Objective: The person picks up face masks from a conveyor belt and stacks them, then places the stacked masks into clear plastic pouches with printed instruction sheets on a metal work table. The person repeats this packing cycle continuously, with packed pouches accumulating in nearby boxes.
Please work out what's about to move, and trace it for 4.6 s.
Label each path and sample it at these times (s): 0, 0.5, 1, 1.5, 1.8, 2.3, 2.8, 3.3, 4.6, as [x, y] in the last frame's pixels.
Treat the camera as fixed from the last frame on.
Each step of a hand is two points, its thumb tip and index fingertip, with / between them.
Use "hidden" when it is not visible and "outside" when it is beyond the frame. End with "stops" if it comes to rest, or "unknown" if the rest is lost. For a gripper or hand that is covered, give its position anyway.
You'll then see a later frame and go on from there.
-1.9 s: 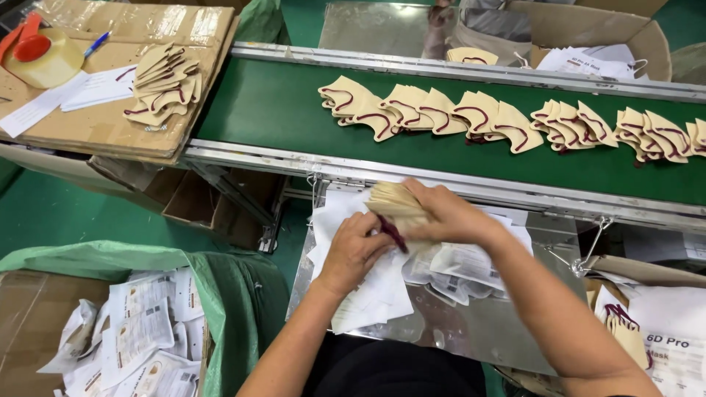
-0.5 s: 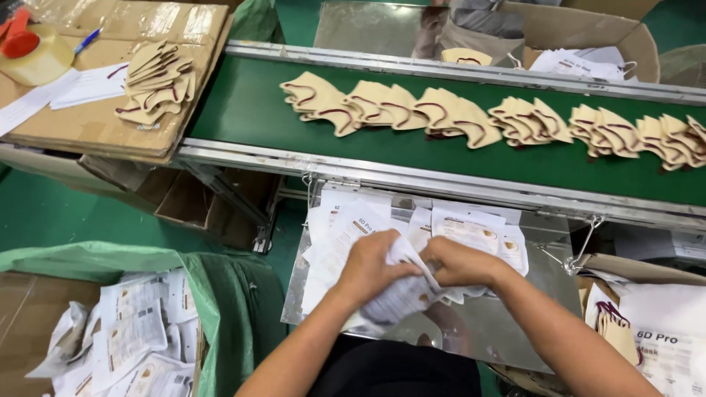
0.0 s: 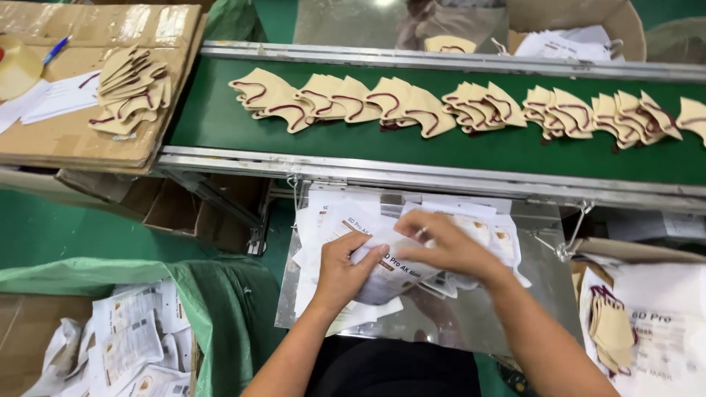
white printed mask pouch: [388, 268] [408, 279] [444, 215] [403, 100] stops
stack of beige masks: [364, 103] [364, 103] [364, 103] [354, 87] [340, 97] [288, 103] [326, 112] [369, 96] [383, 72]
left hand: [384, 250]/[381, 245] [388, 253]/[381, 254] [411, 190]/[407, 186] [305, 102]/[297, 95] [276, 74]/[241, 78] [258, 109]/[246, 107] [324, 105]/[326, 103] [373, 130]/[350, 76] [311, 67]/[278, 41]
right hand: [405, 247]/[398, 219] [389, 266]/[393, 263] [480, 232]/[479, 223] [463, 96]/[464, 90] [399, 123]/[413, 90] [309, 105]/[299, 91] [342, 158]/[337, 108] [376, 130]/[391, 61] [381, 78]/[377, 71]

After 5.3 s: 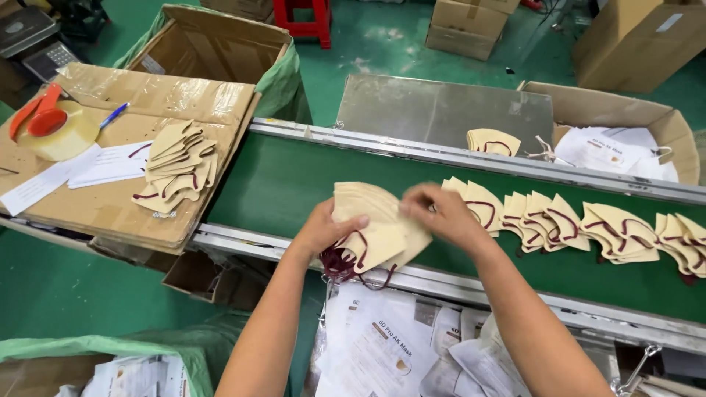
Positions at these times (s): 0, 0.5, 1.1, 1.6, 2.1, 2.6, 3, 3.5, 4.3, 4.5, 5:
stack of beige masks: [373, 229] [391, 233] [386, 215] [379, 239] [457, 280] [419, 333] outside [411, 312] [429, 353] [437, 365] hidden
white printed mask pouch: [381, 353] [381, 353] [381, 353] [381, 353] [383, 378] outside outside outside outside outside outside
left hand: [366, 219]/[362, 200] [389, 227]/[377, 203] [394, 249]/[390, 190] [374, 254]/[361, 199] [376, 331]/[376, 328] [392, 377]/[393, 370] [390, 369]/[390, 360] [410, 378]/[416, 375] [411, 393]/[398, 354] outside/[406, 369] [408, 387]/[405, 375]
right hand: [404, 204]/[409, 194] [415, 207]/[399, 204] [378, 244]/[388, 193] [381, 246]/[382, 218] [465, 278]/[469, 254] [413, 356]/[408, 315] outside [412, 329]/[409, 295] [451, 378]/[431, 359] outside/[443, 394] outside/[426, 392]

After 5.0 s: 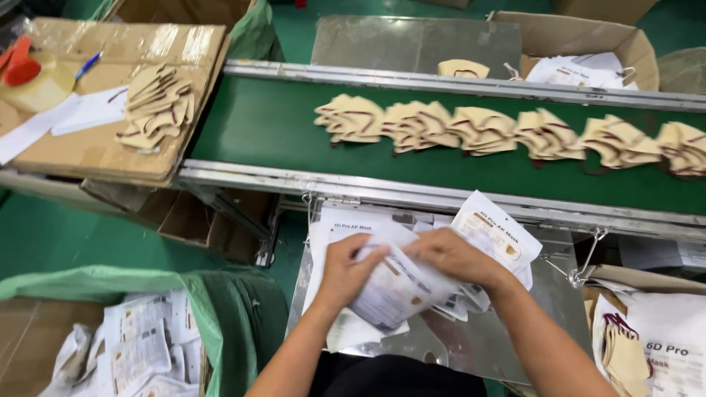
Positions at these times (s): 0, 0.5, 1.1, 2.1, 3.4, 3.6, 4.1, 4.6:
white printed mask pouch: [395, 281] [381, 292] [378, 293] [455, 259] stops
stack of beige masks: [450, 128] [450, 128] [450, 128] [388, 115] [386, 83] [391, 90] [411, 92] [391, 92]
left hand: [386, 252]/[383, 246] [375, 256]/[372, 258] [368, 243]/[365, 249] [361, 152]/[358, 150] [390, 159]/[384, 105] [388, 164]/[385, 115] [340, 123]/[325, 105] [340, 106]/[331, 88]
right hand: [410, 265]/[403, 263] [391, 275]/[395, 271] [410, 293]/[412, 292] [504, 125]/[501, 121] [380, 151]/[402, 92] [380, 154]/[388, 101] [409, 99]/[400, 109] [385, 129]/[392, 118]

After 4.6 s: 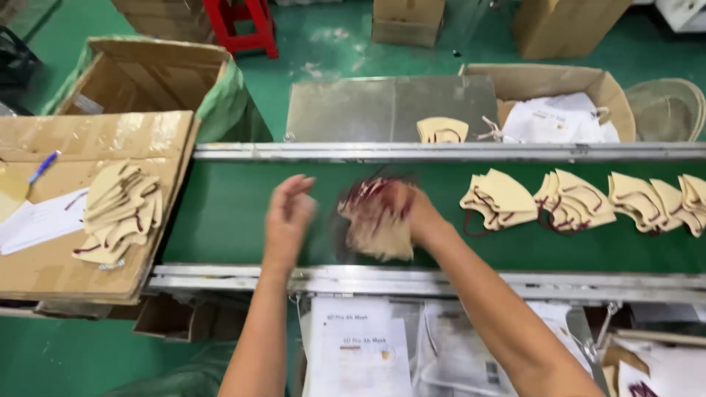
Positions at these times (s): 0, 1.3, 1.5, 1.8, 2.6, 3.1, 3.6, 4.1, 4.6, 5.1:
stack of beige masks: [377, 218] [443, 290] [403, 332] [415, 350] [459, 371] [419, 355] [427, 370] hidden hidden hidden
white printed mask pouch: [366, 355] outside outside outside outside outside outside outside outside outside
left hand: [316, 205]/[304, 181] [350, 356]/[349, 348] [380, 371]/[390, 360] outside outside outside outside/[393, 377] outside outside [434, 388]/outside
right hand: [368, 220]/[375, 206] [446, 289]/[452, 256] [399, 358]/[397, 318] [412, 391]/[401, 348] [457, 376]/[436, 344] outside/[412, 343] outside/[430, 379] outside outside outside

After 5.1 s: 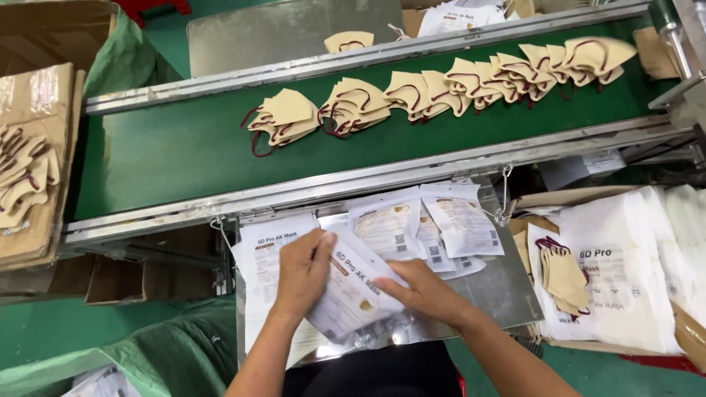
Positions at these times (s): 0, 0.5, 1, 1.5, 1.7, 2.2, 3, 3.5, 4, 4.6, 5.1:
white printed mask pouch: [351, 285] [380, 227] [366, 230] hidden hidden hidden hidden hidden hidden hidden hidden
bunch of packed mask pouches: [425, 229] [420, 237] [403, 237] outside outside hidden hidden hidden hidden hidden hidden
stack of beige masks: [359, 106] [359, 106] [359, 106] [359, 106] [359, 106] [359, 106] [285, 104] [278, 106] [238, 120] [257, 126] [279, 111]
left hand: [332, 236]/[333, 253] [365, 218]/[360, 230] [352, 226]/[373, 233] outside outside [140, 231]/[122, 220] [227, 121]/[201, 126] [231, 129]/[209, 129] [226, 122]/[236, 137] [259, 135]/[253, 125] [284, 132]/[270, 103]
right hand: [373, 285]/[368, 283] [475, 222]/[485, 220] [437, 221]/[438, 208] [133, 350]/[127, 305] outside [433, 111]/[433, 96] [365, 111]/[363, 94] [334, 104]/[327, 92] [253, 137]/[250, 125] [344, 114]/[346, 104] [299, 133]/[307, 80]

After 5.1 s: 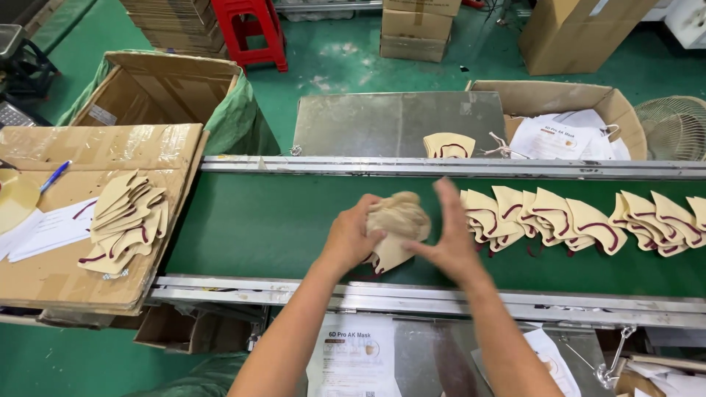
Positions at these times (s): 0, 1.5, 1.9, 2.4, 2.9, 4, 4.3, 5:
stack of beige masks: [395, 228] [464, 344] outside outside [464, 381] outside [450, 383] outside
white printed mask pouch: [355, 358] [355, 358] [355, 358] [355, 358] [355, 390] outside outside outside
left hand: [386, 240]/[376, 204] [341, 313]/[328, 295] outside/[414, 340] outside/[437, 364] [344, 349]/[343, 344] outside outside outside
right hand: [402, 245]/[426, 193] [428, 309]/[423, 294] [441, 380]/[448, 363] outside/[449, 379] [472, 370]/[473, 334] [491, 394]/[472, 356] [443, 378]/[442, 336] outside

